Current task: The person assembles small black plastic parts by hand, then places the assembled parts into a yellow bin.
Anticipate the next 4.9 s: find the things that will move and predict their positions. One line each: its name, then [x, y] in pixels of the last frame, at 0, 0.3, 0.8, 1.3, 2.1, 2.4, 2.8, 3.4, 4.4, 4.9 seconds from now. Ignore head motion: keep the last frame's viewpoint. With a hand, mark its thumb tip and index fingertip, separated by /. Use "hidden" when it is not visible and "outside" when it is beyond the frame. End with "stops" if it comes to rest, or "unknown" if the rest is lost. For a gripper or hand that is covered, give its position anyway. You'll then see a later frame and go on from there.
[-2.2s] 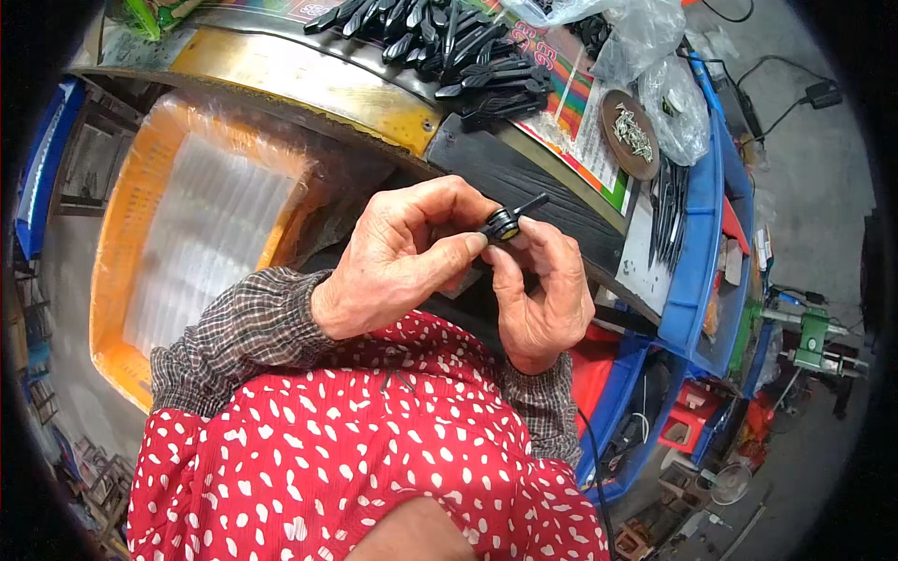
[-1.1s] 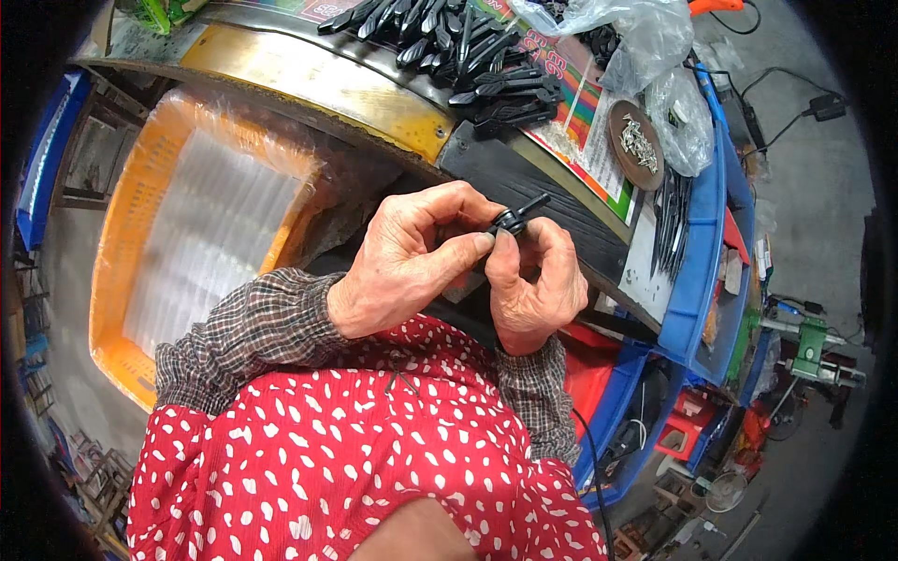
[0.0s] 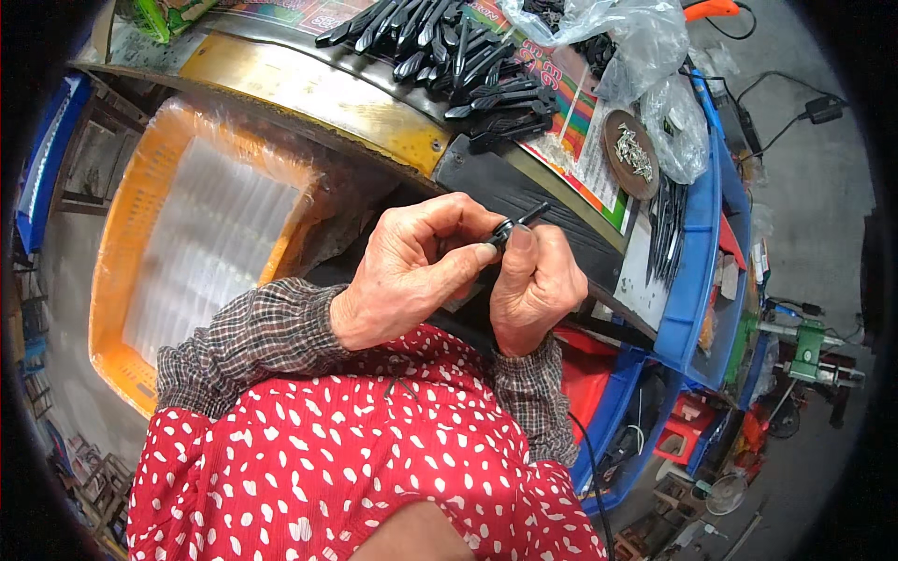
black plastic assembly with yellow dot: [505, 231] [505, 233] [498, 230] [500, 237] [508, 238] [510, 235] [502, 235] [495, 233] [496, 230] [488, 225]
left hand: [490, 253]/[502, 238] [488, 255]/[499, 240] [483, 252]/[494, 237] [486, 259]/[497, 244] [487, 261]/[499, 241] [486, 265]/[499, 244] [478, 261]/[493, 247] [475, 258]/[487, 243] [473, 258]/[484, 238] [467, 248]/[477, 227]
right hand: [499, 225]/[516, 240] [512, 223]/[536, 226] [498, 228]/[513, 235] [521, 216]/[559, 181] [482, 252]/[548, 189] [488, 242]/[550, 194] [482, 247]/[515, 240] [484, 240]/[513, 241] [484, 234]/[504, 243] [474, 231]/[501, 229]

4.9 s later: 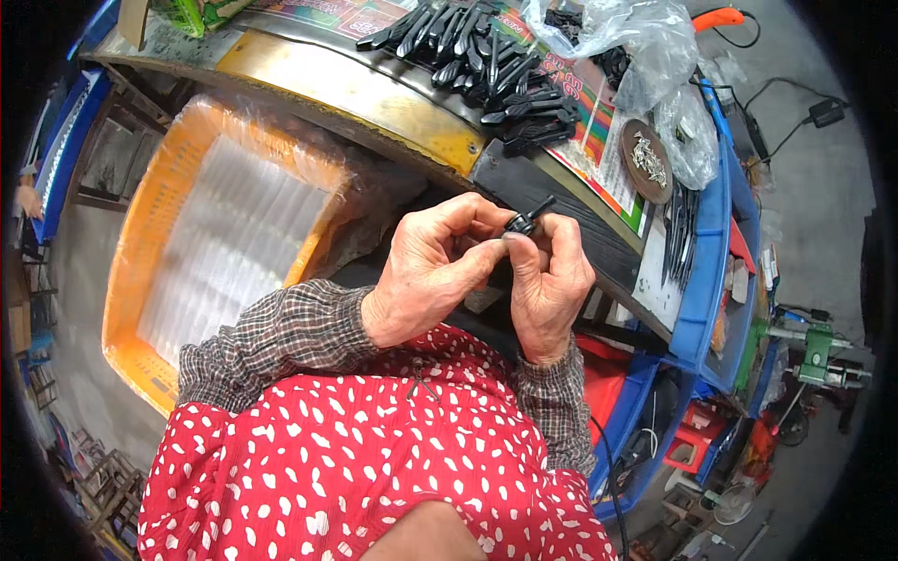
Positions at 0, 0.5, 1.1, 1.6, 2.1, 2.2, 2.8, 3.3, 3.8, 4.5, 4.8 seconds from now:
black plastic assembly with yellow dot: [522, 224] [527, 230] [505, 227] [510, 228] [496, 237] [486, 246] [332, 208] [282, 216] [328, 216] stops
left hand: [503, 246]/[511, 226] [511, 251]/[521, 229] [489, 247]/[498, 228] [492, 252]/[502, 235] [481, 254]/[490, 240] [467, 255]/[478, 247] [330, 217]/[339, 212] [290, 222]/[290, 218] [330, 225]/[326, 213] [335, 228]/[336, 211] [335, 230]/[338, 214]
right hand: [510, 230]/[533, 229] [537, 225]/[534, 245] [537, 216]/[523, 228] [498, 234]/[516, 238] [519, 226]/[514, 222] [514, 217]/[508, 213] [440, 213]/[441, 208] [427, 223]/[426, 224] [425, 221]/[425, 223] [415, 224]/[417, 227] [426, 224]/[426, 225]

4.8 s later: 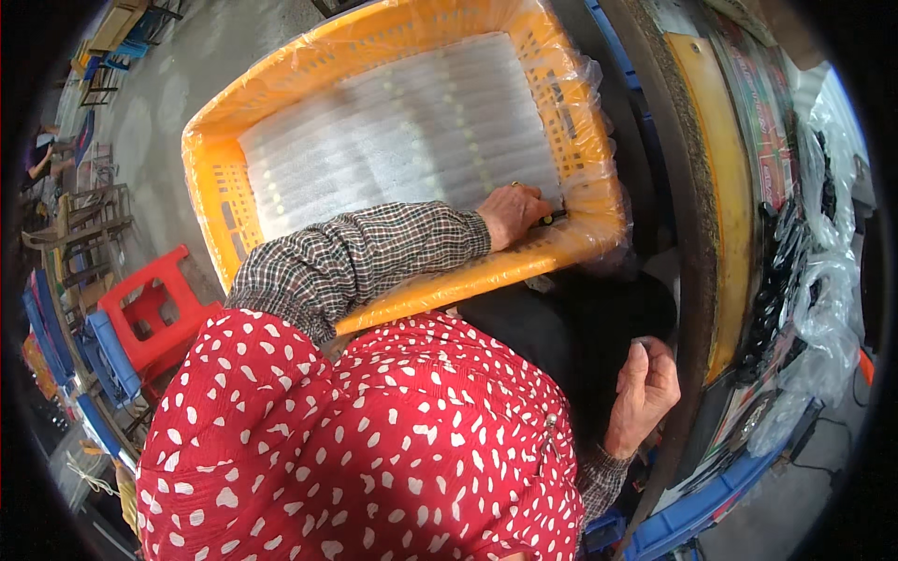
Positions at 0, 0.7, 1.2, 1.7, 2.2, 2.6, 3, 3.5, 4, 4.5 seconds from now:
black plastic assembly with yellow dot: [547, 219] [551, 219] [490, 279] stops
left hand: [532, 224]/[546, 213] [537, 218]/[547, 211] [534, 173]/[541, 165] [695, 304]/[706, 297] [787, 295]/[789, 289] [806, 251]/[808, 236] [795, 237]/[799, 212] [805, 243]/[807, 224] [826, 302]/[832, 294] [830, 300]/[838, 289]
right hand: [637, 346]/[634, 344] [646, 369]/[645, 365] [686, 420]/[687, 414] [701, 454]/[703, 451] [690, 455]/[689, 452] [687, 451]/[688, 448] [689, 454]/[691, 452] [708, 474]/[709, 474] [694, 471]/[696, 474] [696, 472]/[698, 477]

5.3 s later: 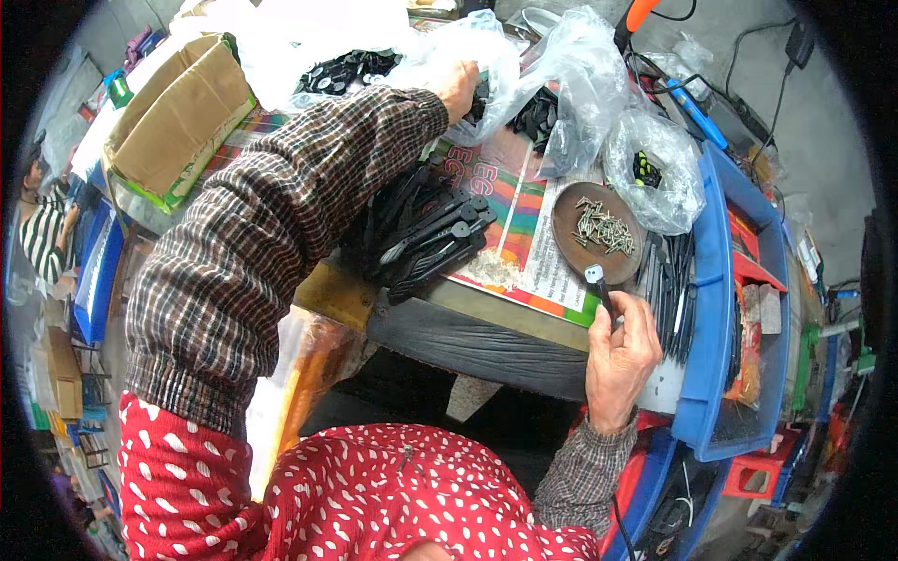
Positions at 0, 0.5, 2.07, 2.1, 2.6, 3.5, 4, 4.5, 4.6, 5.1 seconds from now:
short black plastic arm with rounded head: hidden hidden [261, 272] [258, 275] [269, 275] [243, 286] [246, 293] [243, 310] [245, 309] [274, 311]
long tapered black plastic arm: [603, 295] [615, 295] [408, 321] [407, 318] [359, 316] [336, 340] [345, 340] [342, 353] stops
left hand: [463, 94]/[464, 79] [418, 46]/[420, 51] [278, 299]/[285, 279] [277, 302]/[281, 283] [282, 305]/[290, 289] [256, 316]/[264, 290] [255, 318]/[263, 296] [250, 322]/[256, 318] [253, 325]/[258, 318] [283, 332]/[289, 328]
right hand: [605, 315]/[613, 297] [608, 300]/[622, 285] [408, 334]/[409, 314] [407, 334]/[408, 312] [355, 331]/[363, 305] [333, 352]/[338, 327] [346, 354]/[346, 332] [342, 366]/[342, 350] [339, 367]/[340, 350] [332, 366]/[333, 349]

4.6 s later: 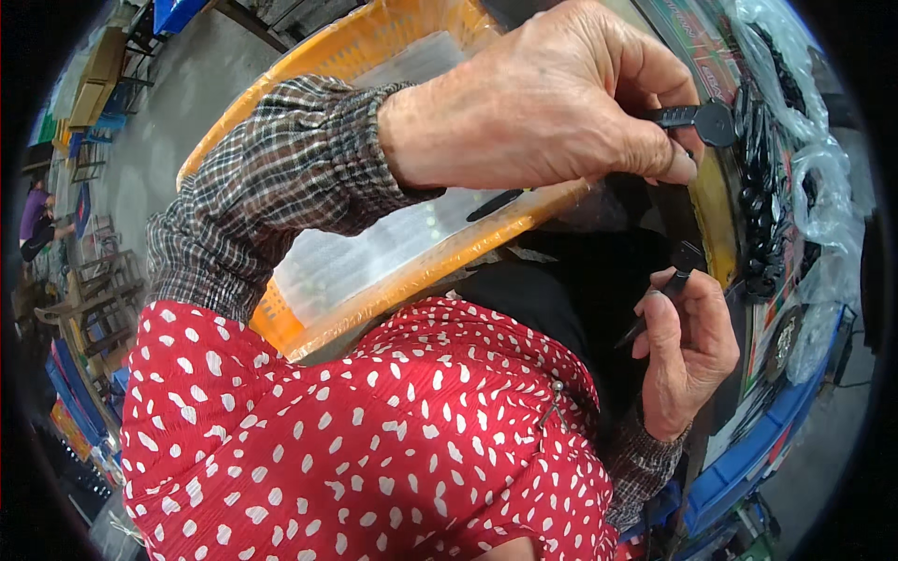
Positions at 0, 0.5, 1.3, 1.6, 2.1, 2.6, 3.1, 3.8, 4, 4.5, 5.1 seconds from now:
short black plastic arm with rounded head: [690, 118] [715, 187] [719, 219] [725, 225] [704, 204] [683, 198] [692, 208] [691, 283] [696, 280] [695, 281] [675, 298]
long tapered black plastic arm: [671, 286] [680, 289] [681, 291] [686, 290] [671, 278] [657, 279] [659, 278] [642, 323] [643, 325] [640, 312] hidden
left hand: [691, 164]/[705, 169] [716, 242]/[710, 234] [722, 266]/[719, 254] [728, 271]/[726, 255] [710, 246]/[706, 235] [692, 244]/[686, 235] [690, 232]/[685, 224] [679, 296]/[676, 283] [685, 295]/[679, 286] [686, 296]/[676, 286] [654, 306]/[652, 290]
right hand: [648, 294]/[662, 273] [662, 300]/[673, 277] [667, 300]/[671, 285] [673, 302]/[675, 287] [663, 287]/[661, 273] [650, 286]/[641, 271] [650, 288]/[644, 270] [666, 300]/[688, 259] [667, 304]/[693, 260] [660, 304]/[697, 251] [715, 282]/[685, 290]

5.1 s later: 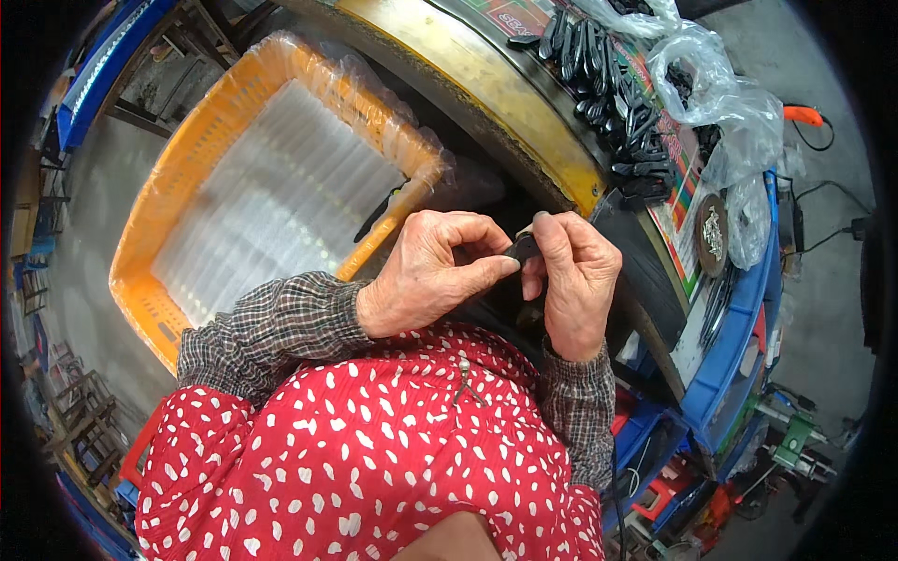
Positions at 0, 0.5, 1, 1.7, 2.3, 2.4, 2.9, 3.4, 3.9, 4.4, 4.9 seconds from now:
short black plastic arm with rounded head: [521, 251] [520, 255] [563, 260] [609, 266] [590, 249] [586, 245] [558, 224] [544, 218] [544, 214] [542, 213] [564, 222]
small black plastic piece: hidden hidden hidden hidden hidden hidden hidden hidden hidden outside [678, 177]
left hand: [506, 267]/[503, 256] [510, 274]/[508, 263] [563, 270]/[559, 274] [600, 280]/[599, 279] [581, 260]/[582, 258] [577, 255]/[578, 254] [551, 233]/[550, 234] [534, 228]/[535, 229] [536, 222]/[538, 226] [535, 227]/[537, 228] [553, 234]/[553, 233]
right hand: [543, 218]/[527, 240] [533, 248]/[532, 247] [577, 256]/[575, 258] [722, 196]/[719, 192] [704, 105]/[703, 103] [699, 96]/[697, 94] [632, 13]/[635, 9] [616, 17]/[625, 13] [614, 7]/[625, 2] outside [682, 182]/[679, 163]

